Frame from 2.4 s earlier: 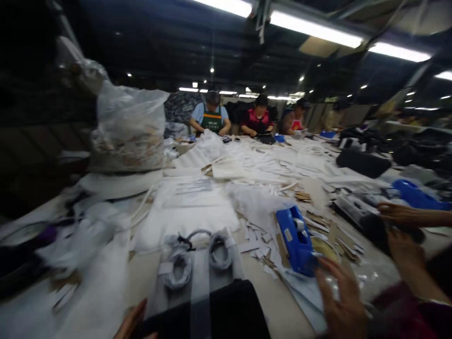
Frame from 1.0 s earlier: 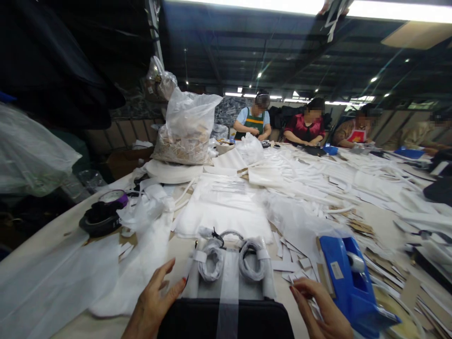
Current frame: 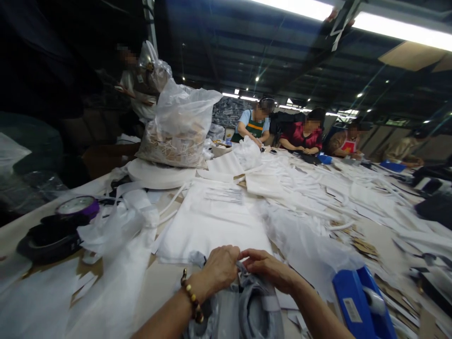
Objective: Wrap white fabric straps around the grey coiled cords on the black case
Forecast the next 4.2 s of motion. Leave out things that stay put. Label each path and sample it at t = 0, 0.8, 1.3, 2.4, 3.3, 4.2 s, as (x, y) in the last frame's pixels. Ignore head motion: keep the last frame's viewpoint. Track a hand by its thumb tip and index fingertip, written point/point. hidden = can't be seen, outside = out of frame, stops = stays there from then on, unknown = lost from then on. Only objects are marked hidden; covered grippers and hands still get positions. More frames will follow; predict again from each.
black case with grey coiled cords: (233, 318) (233, 316) (234, 314) (233, 318) outside hidden
left hand: (233, 266)/(237, 264) (237, 274)/(244, 267) (236, 277)/(241, 274) (236, 278)/(239, 263) (238, 277)/(234, 276) unknown
right hand: (251, 274)/(235, 266) (257, 276)/(254, 277) (252, 268)/(252, 274) (247, 286)/(247, 293) (251, 288)/(248, 292) (270, 274)/(263, 271)

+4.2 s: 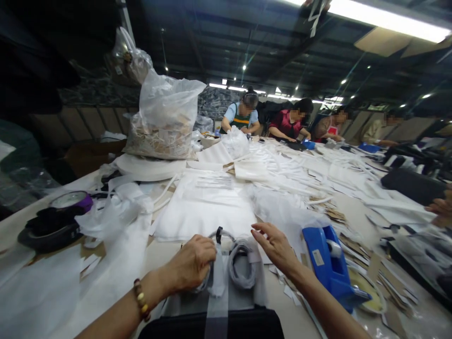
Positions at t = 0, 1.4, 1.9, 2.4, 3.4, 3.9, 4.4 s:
black case with grey coiled cords: hidden (217, 294) (215, 300) (210, 308) (207, 313) (203, 319) (206, 321)
right hand: (251, 233)/(246, 233) (242, 231)/(247, 241) (242, 234)/(245, 241) (240, 234)/(244, 242) (170, 252)/(179, 253) (164, 257)/(178, 257) (170, 254)/(179, 256)

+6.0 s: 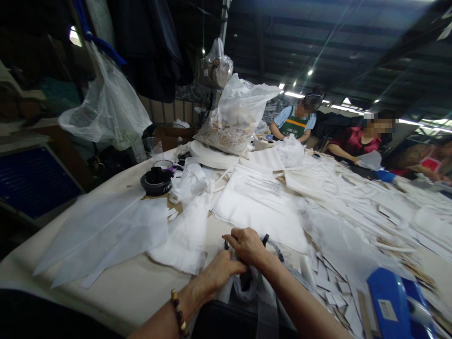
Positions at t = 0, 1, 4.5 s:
black case with grey coiled cords: (260, 306) (261, 312) (276, 311)
left hand: (245, 269)/(248, 267) (243, 277)/(240, 281) (239, 275)/(228, 247)
right hand: (224, 237)/(231, 247) (222, 239)/(229, 250) outside/(326, 295)

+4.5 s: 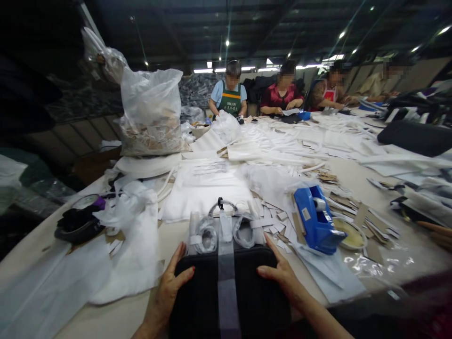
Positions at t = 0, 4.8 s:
black case with grey coiled cords: (226, 271) (227, 252)
left hand: (190, 263)/(181, 245) (220, 217)/(225, 221)

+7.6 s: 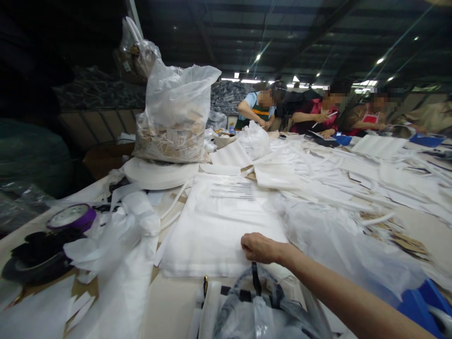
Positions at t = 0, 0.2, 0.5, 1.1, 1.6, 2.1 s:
right hand: (248, 251)/(246, 255) (251, 244)/(247, 248) (253, 242)/(247, 245) (249, 253)/(250, 251) (248, 240)/(253, 246) (272, 240)/(264, 244)

